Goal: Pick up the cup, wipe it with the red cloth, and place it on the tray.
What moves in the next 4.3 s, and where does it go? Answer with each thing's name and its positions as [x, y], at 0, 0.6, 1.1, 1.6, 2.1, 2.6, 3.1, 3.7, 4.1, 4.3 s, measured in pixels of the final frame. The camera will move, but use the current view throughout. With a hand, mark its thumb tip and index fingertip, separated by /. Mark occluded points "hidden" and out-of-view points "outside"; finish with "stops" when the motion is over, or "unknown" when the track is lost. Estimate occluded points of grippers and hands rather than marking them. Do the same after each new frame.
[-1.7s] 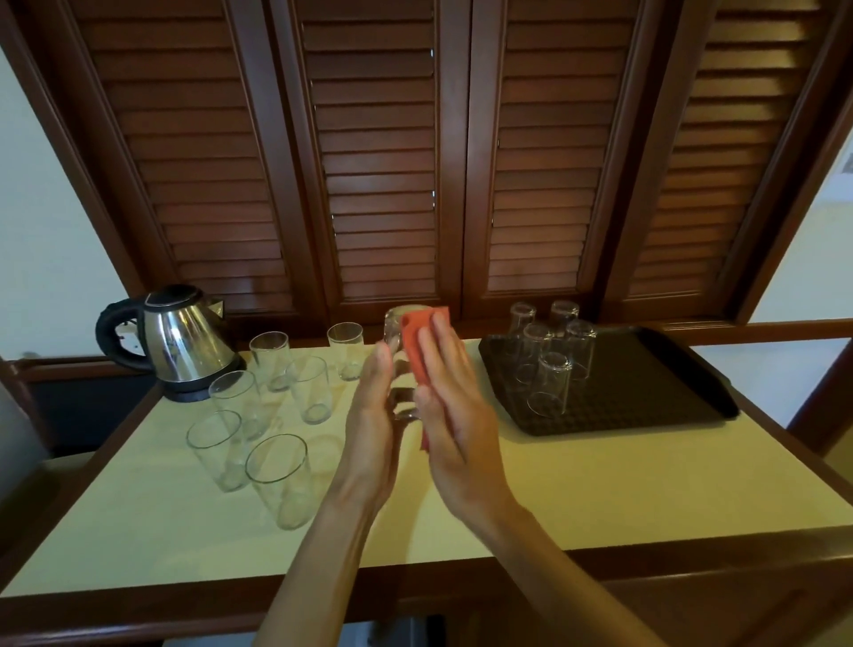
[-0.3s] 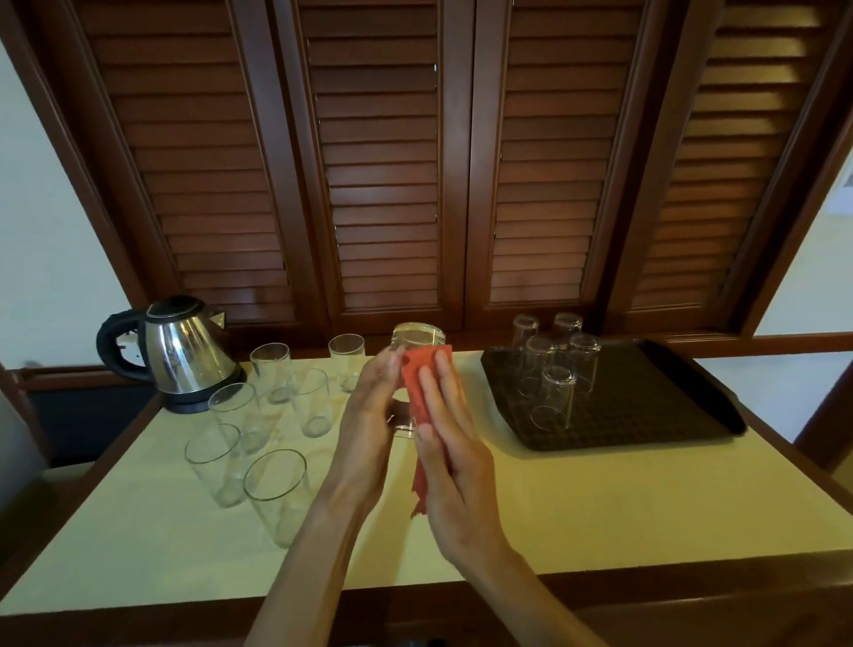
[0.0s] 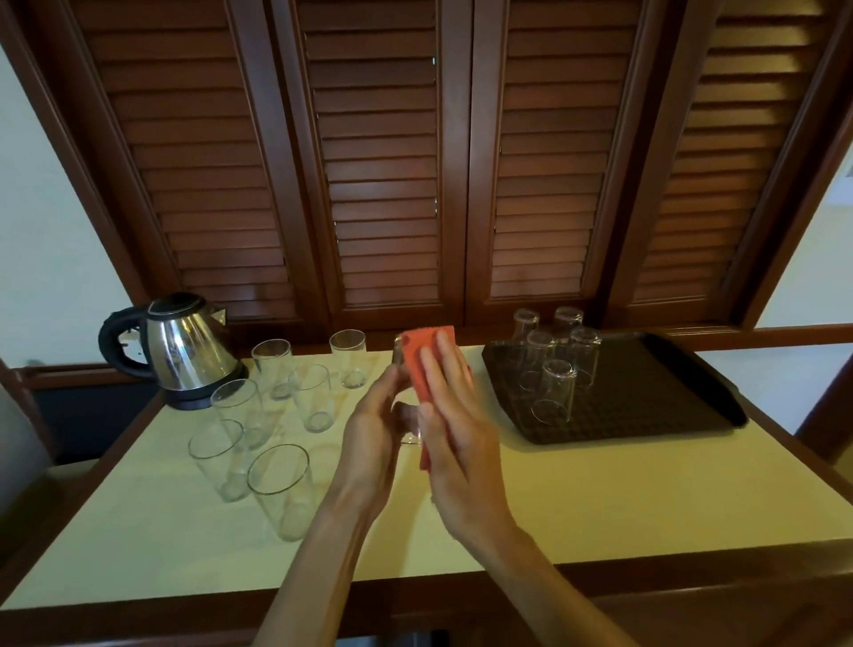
clear drinking glass: [411, 387] [411, 401] [408, 380] [408, 366] [424, 393] [435, 382] [505, 404] [632, 359] [621, 381] [617, 383]
red cloth: [426, 367] [437, 383] [455, 426] [442, 433] [439, 451] [529, 429] [567, 403] [673, 464] stops
left hand: [395, 364]/[429, 355] [417, 375]/[437, 363] [420, 385]/[412, 366] [418, 365]/[399, 346] [435, 387]/[420, 376] [458, 403]/[432, 347] [526, 434]/[513, 367] [653, 377]/[618, 332] [640, 391]/[600, 352] [636, 394]/[597, 358]
right hand: [424, 398]/[428, 343] [440, 378]/[439, 334] [473, 389]/[443, 377] [445, 415]/[424, 389] [448, 471]/[413, 388] [525, 443]/[526, 391] [571, 403]/[548, 376] [641, 479]/[633, 446] [634, 477]/[634, 433] [629, 474]/[628, 435]

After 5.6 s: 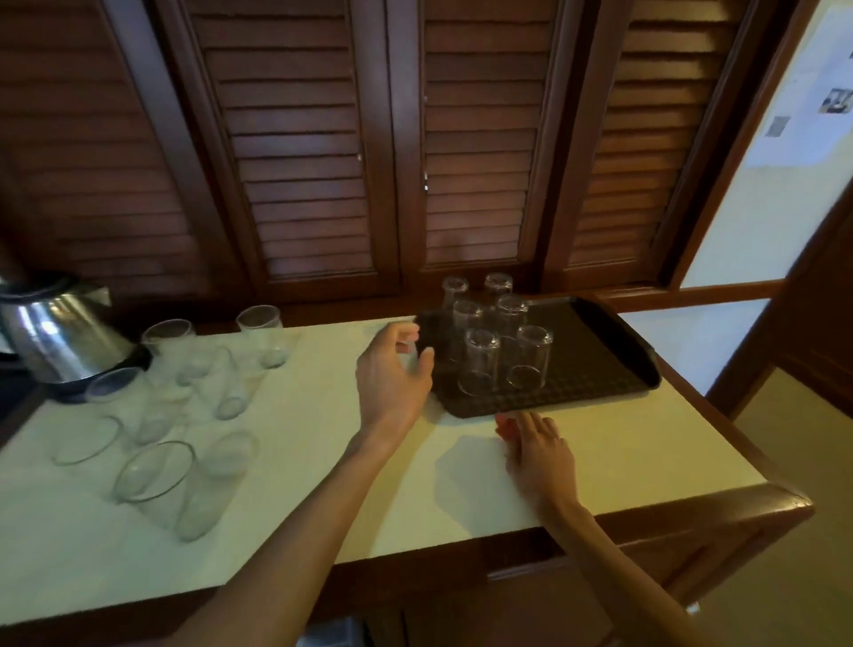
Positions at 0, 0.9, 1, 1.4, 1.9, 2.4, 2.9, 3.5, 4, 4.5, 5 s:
clear drinking glass: [167, 490] [174, 448] [205, 430] [240, 402] [229, 362] [296, 410] [288, 419] [296, 394] [296, 397] [313, 390] [271, 337]
red cloth: [510, 426] [299, 463] [288, 422] [209, 347] [221, 383] [296, 347] [256, 451] [276, 398] [295, 400] [316, 360] [261, 349]
left hand: [430, 348]/[415, 327] [207, 465]/[143, 439] [192, 432]/[161, 406] [204, 383]/[247, 353] [174, 326]/[241, 319] [239, 376]/[296, 358] [235, 415]/[299, 405] [255, 382]/[306, 372] [261, 390]/[297, 368] [270, 385]/[288, 354] [235, 323]/[285, 318]
right hand: [506, 438]/[505, 418] [311, 421]/[303, 410] [298, 388]/[297, 363] [192, 383]/[204, 304] [216, 437]/[209, 366] [280, 366]/[302, 300] [249, 502]/[257, 426] [281, 432]/[281, 369] [287, 429]/[294, 361] [297, 396]/[320, 335] [245, 386]/[273, 321]

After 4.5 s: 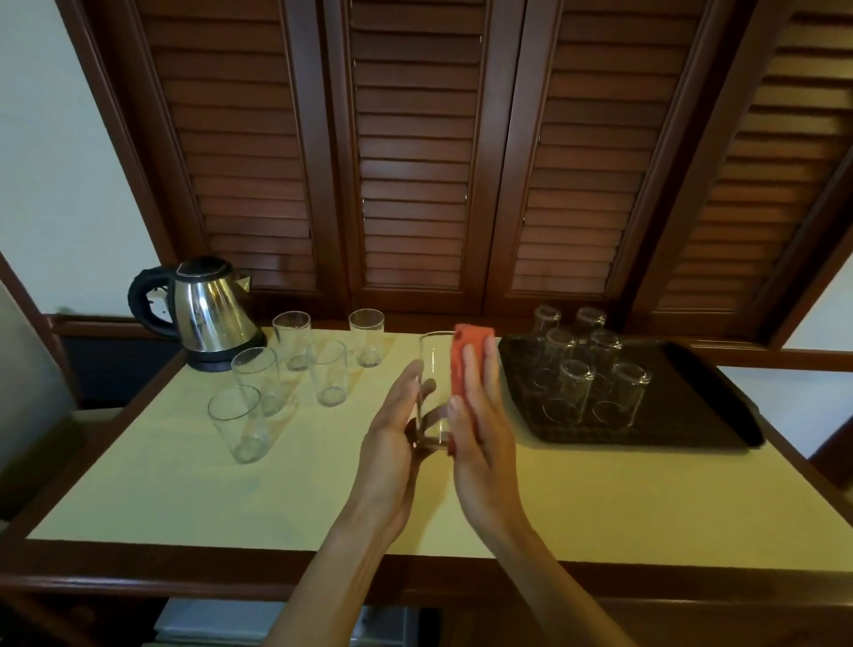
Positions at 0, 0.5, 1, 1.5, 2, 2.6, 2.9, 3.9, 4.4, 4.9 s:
clear drinking glass: [440, 390] [397, 332] [416, 329] [461, 350] [446, 349] [450, 343] [447, 342] [449, 335] [449, 340] [446, 346]
red cloth: [468, 363] [410, 346] [438, 305] [488, 359] [460, 356] [456, 350] [463, 342] [476, 344] [447, 326] [472, 320]
left hand: [423, 378]/[428, 354] [392, 321]/[422, 323] [411, 314]/[439, 310] [449, 328]/[477, 330] [445, 323]/[469, 332] [432, 325]/[459, 329] [439, 313]/[467, 322] [420, 309]/[448, 307] [430, 318]/[460, 320] [430, 314]/[461, 321]
right hand: [453, 391]/[468, 342] [395, 376]/[421, 324] [426, 325]/[444, 282] [486, 353]/[500, 311] [458, 378]/[463, 335] [452, 374]/[460, 328] [457, 366]/[469, 321] [468, 342]/[485, 303] [423, 358]/[429, 315] [464, 329]/[480, 290]

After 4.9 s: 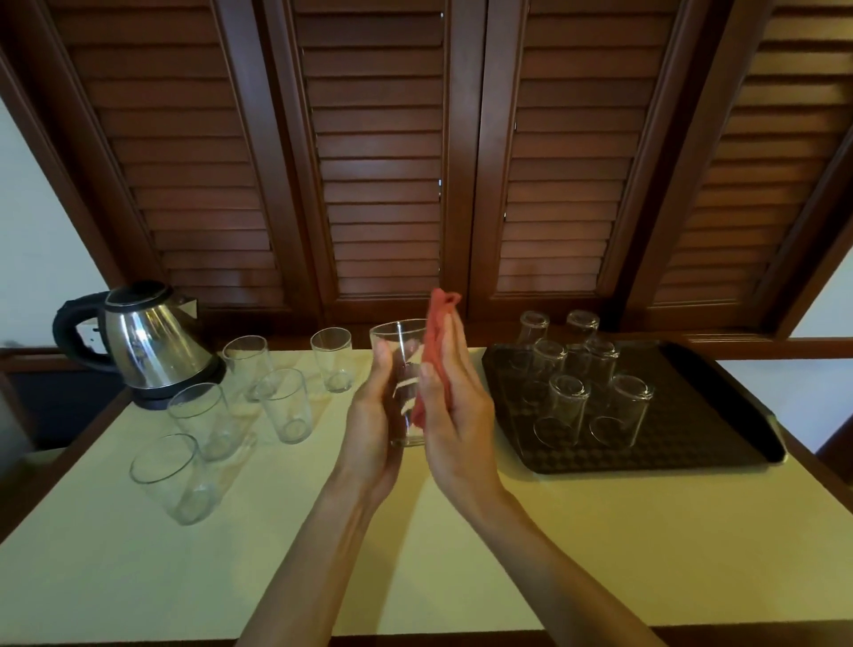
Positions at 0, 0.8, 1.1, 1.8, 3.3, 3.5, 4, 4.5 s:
clear drinking glass: [405, 382] [404, 366] [400, 356] [411, 361] [402, 336] [406, 353] [407, 349] [401, 345]
red cloth: [435, 350] [437, 379] [430, 376] [466, 373] [427, 371] [425, 329] [440, 369] [422, 323]
left hand: [384, 344]/[426, 346] [364, 310]/[418, 327] [390, 328]/[425, 329] [421, 375]/[380, 333] [382, 330]/[406, 310] [404, 350]/[422, 329] [408, 340]/[435, 331] [384, 335]/[421, 330]
right hand: [424, 363]/[443, 312] [424, 400]/[448, 340] [423, 395]/[434, 339] [483, 345]/[462, 316] [418, 392]/[430, 336] [418, 356]/[431, 304] [432, 361]/[440, 309] [418, 354]/[428, 296]

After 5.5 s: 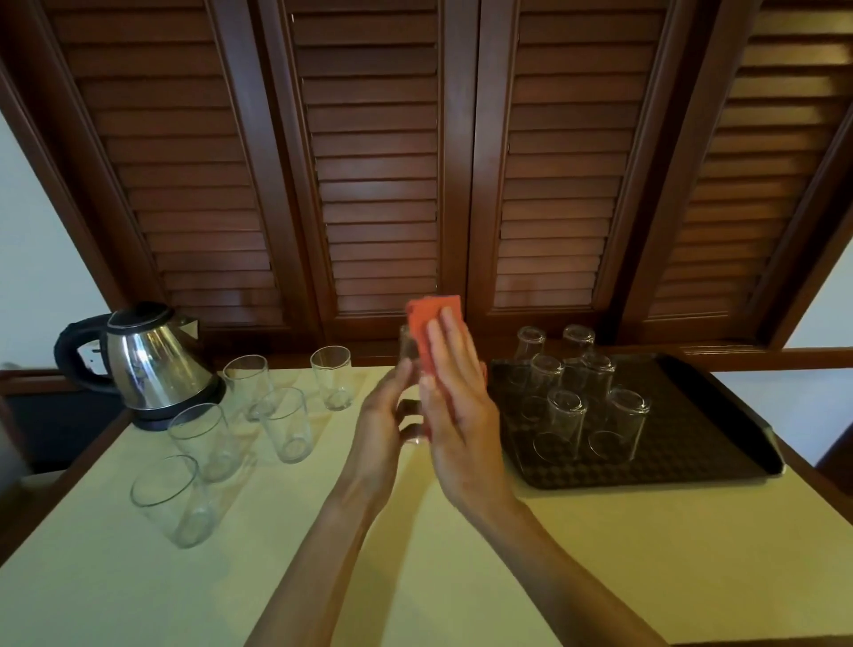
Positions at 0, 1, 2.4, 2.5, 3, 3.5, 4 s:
clear drinking glass: [414, 383] [406, 388] [405, 394] [410, 389] [425, 401] [402, 379] [420, 376]
red cloth: [431, 337] [432, 358] [410, 361] [426, 371] [450, 387] [453, 422] [426, 395]
left hand: [407, 355]/[438, 344] [399, 367]/[420, 352] [396, 362]/[427, 354] [392, 347]/[425, 346] [416, 368]/[440, 355] [385, 346]/[412, 360] [420, 362]/[435, 361]
right hand: [426, 369]/[435, 317] [428, 380]/[437, 326] [408, 391]/[409, 340] [420, 401]/[424, 349] [444, 368]/[438, 329] [427, 456]/[457, 392] [406, 473]/[404, 356]

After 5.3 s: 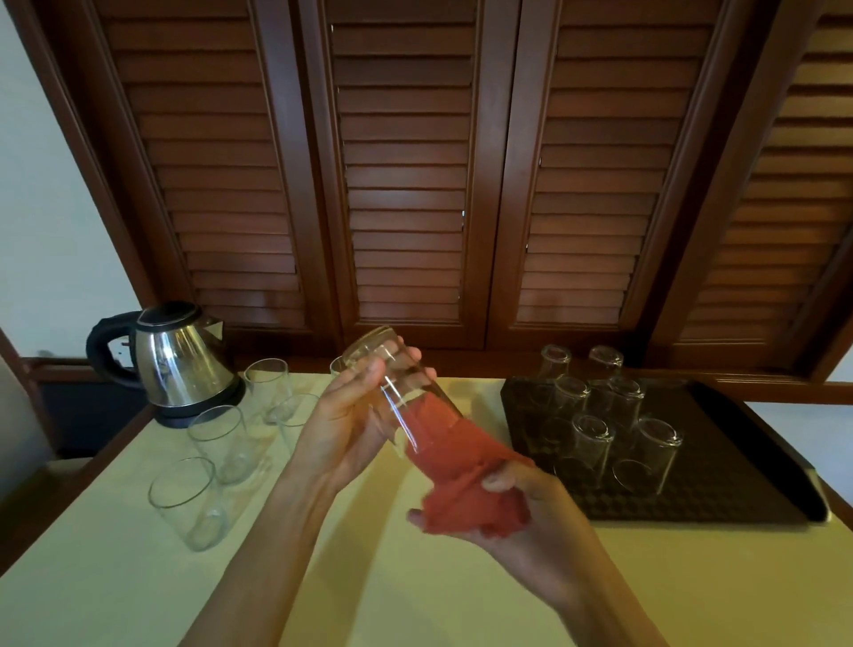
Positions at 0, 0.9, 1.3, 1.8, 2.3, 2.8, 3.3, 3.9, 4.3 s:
clear drinking glass: [401, 390] [444, 408] [433, 424] [447, 441] [400, 413] [468, 426] [719, 421] [679, 347] [654, 373]
red cloth: [460, 470] [474, 368] [450, 394] [481, 388] [466, 470] [587, 531] [737, 499] [748, 495] [748, 495]
left hand: [396, 365]/[412, 346] [470, 475]/[456, 399] [462, 450]/[445, 396] [487, 492]/[464, 415] [399, 377]/[432, 381] [456, 389]/[474, 396] [739, 389]/[704, 391] [701, 345]/[679, 326] [677, 371]/[642, 348]
right hand: [473, 491]/[435, 439] [479, 371]/[463, 334] [445, 417]/[420, 378] [489, 400]/[478, 347] [454, 492]/[455, 412] [609, 516]/[597, 492] [728, 488]/[721, 497] [701, 493]/[700, 494] [700, 490]/[696, 489]

